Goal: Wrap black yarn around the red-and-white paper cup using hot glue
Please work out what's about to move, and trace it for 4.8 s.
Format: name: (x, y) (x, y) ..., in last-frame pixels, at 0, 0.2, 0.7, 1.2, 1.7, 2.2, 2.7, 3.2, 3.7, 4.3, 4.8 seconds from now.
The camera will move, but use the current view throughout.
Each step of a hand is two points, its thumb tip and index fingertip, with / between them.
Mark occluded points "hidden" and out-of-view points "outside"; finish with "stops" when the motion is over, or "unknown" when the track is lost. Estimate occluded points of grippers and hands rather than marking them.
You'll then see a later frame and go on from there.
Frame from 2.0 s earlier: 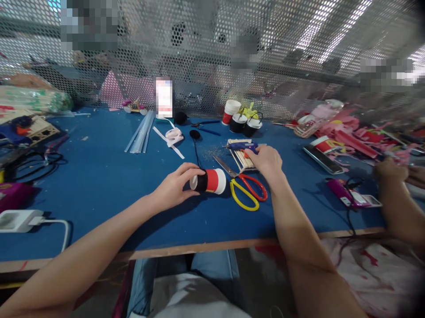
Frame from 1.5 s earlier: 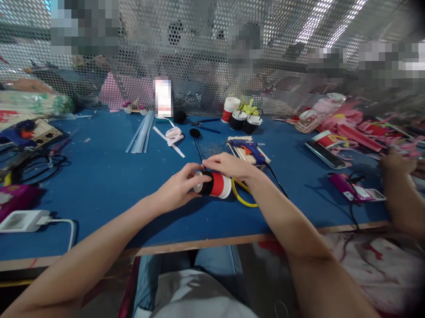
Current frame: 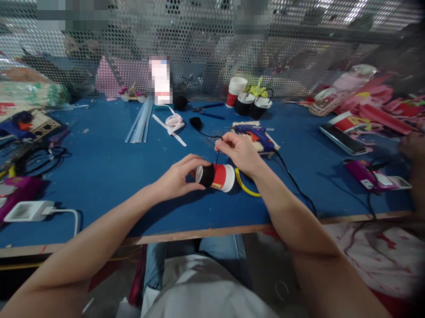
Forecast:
red-and-white paper cup partly wrapped in black yarn: (216, 177) (217, 176) (216, 174) (216, 174) (216, 173) (216, 177) (213, 176) (215, 177) (217, 180) (209, 169) (207, 167)
left hand: (206, 188)/(211, 166) (205, 187)/(213, 167) (207, 187)/(212, 170) (207, 185)/(208, 164) (205, 184)/(208, 163) (206, 184)/(207, 164) (203, 185)/(206, 165) (200, 185)/(210, 167) (202, 188)/(215, 167) (198, 179)/(206, 160) (196, 177)/(203, 158)
right hand: (215, 141)/(219, 149) (213, 144)/(218, 152) (208, 151)/(216, 158) (208, 153)/(216, 159) (208, 153)/(216, 159) (207, 156)/(215, 161) (207, 156)/(214, 161) (206, 155)/(215, 160) (205, 148)/(210, 156) (257, 141)/(259, 140) (246, 148)/(250, 151)

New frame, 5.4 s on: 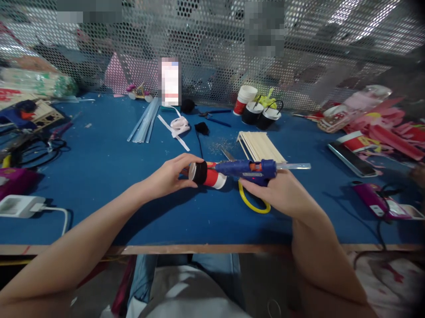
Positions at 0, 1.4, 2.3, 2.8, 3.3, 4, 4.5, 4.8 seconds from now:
left hand: (197, 185)/(204, 163) (197, 185)/(206, 165) (195, 184)/(207, 171) (196, 184)/(208, 174) (197, 187)/(205, 166) (198, 187)/(206, 166) (197, 188)/(208, 172) (198, 186)/(207, 169)
right hand: (243, 181)/(244, 185) (253, 184)/(243, 186) (248, 178)/(243, 180) (245, 177)/(247, 183) unknown

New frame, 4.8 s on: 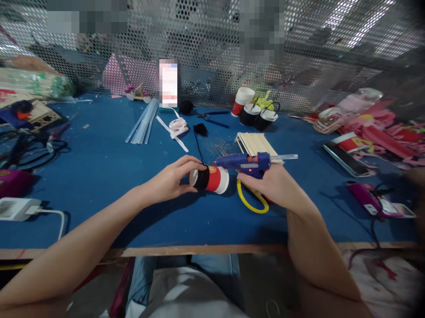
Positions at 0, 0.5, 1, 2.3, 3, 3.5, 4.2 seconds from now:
red-and-white paper cup partly wrapped in black yarn: (210, 178) (209, 178) (210, 180) (217, 188) (215, 192) stops
blue hot glue gun: (247, 163) (268, 138) (264, 141) (263, 149) stops
left hand: (197, 187)/(206, 170) (197, 187)/(205, 169) (197, 188)/(206, 170) (200, 195)/(213, 178) (201, 202)/(210, 175) (202, 204)/(209, 180) (200, 199)/(212, 182)
right hand: (240, 174)/(247, 178) (267, 145)/(273, 150) (263, 146)/(273, 150) (244, 146)/(242, 153) (220, 158)/(222, 164) (221, 156)/(226, 164) (213, 163)/(220, 171)

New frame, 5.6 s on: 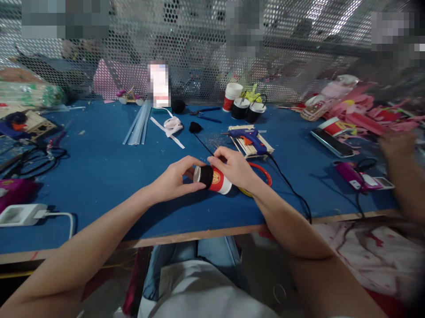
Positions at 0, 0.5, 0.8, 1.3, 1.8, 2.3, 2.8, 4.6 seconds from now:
red-and-white paper cup partly wrapped in black yarn: (214, 178) (214, 178) (214, 177) (213, 179) (216, 183) (210, 170) (211, 163) (204, 159)
blue hot glue gun: (252, 139) (252, 139) (252, 139) (252, 139) (252, 139) (244, 132) (244, 133) hidden
left hand: (204, 186)/(205, 169) (204, 187)/(208, 169) (203, 186)/(206, 168) (203, 187)/(207, 171) (204, 191)/(217, 170) (199, 179)/(209, 160) (202, 172)/(210, 154) (195, 169)/(202, 151)
right hand: (209, 158)/(217, 164) (209, 157)/(216, 164) (208, 156)/(215, 163) (208, 157)/(212, 161) (204, 160)/(207, 163) (249, 134)/(250, 133) (248, 137)/(253, 141) unknown

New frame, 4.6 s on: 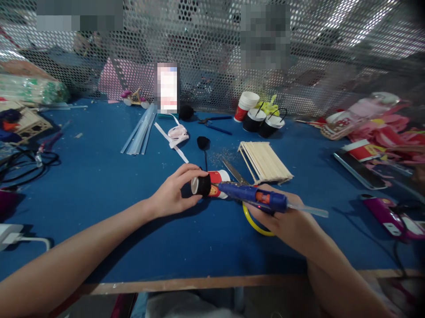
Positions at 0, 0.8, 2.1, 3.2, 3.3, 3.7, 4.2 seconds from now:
red-and-white paper cup partly wrapped in black yarn: (211, 185) (213, 187) (212, 188) (216, 195) (217, 196) (215, 189) (213, 186)
blue hot glue gun: hidden (259, 199) (259, 196) (259, 192) (258, 191) (273, 172) (269, 149)
left hand: (199, 195)/(209, 176) (200, 195)/(210, 179) (201, 199)/(209, 179) (203, 202)/(212, 185) (202, 202)/(213, 188) (203, 201)/(211, 183) (201, 197)/(207, 175)

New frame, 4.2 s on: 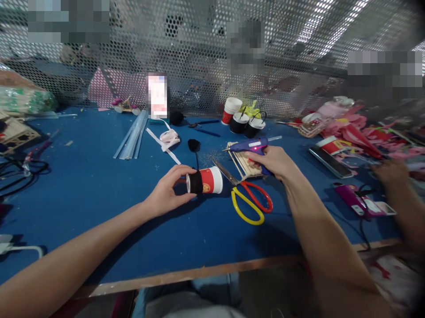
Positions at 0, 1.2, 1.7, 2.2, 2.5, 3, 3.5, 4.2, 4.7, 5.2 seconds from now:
red-and-white paper cup partly wrapped in black yarn: (204, 182) (213, 198) (212, 198) (215, 207) (216, 205) (215, 205) (214, 203) (214, 203) (216, 208) (212, 201)
blue hot glue gun: (251, 147) (260, 156) (260, 156) (260, 156) (260, 156) (260, 156) (260, 156) (260, 156) (260, 156) (255, 150)
small ball of black yarn: (194, 145) (194, 145) (195, 147) (195, 146) (196, 146) (195, 147) (196, 147) (195, 149) (197, 153) (197, 153)
left hand: (194, 193)/(198, 173) (200, 208)/(211, 195) (200, 211)/(207, 187) (202, 217)/(208, 193) (201, 216)/(211, 194) (200, 212)/(212, 198) (205, 214)/(205, 186) (203, 214)/(208, 192) (204, 219)/(215, 195) (201, 212)/(208, 189)
right hand: (245, 154)/(251, 160) (210, 173)/(211, 189) (216, 168)/(215, 171) (215, 167)/(217, 173) (211, 173)/(213, 179) (208, 179)/(212, 184) (208, 180)/(212, 185) (210, 179)/(213, 184) (206, 177)/(207, 182) (260, 156)/(262, 157)

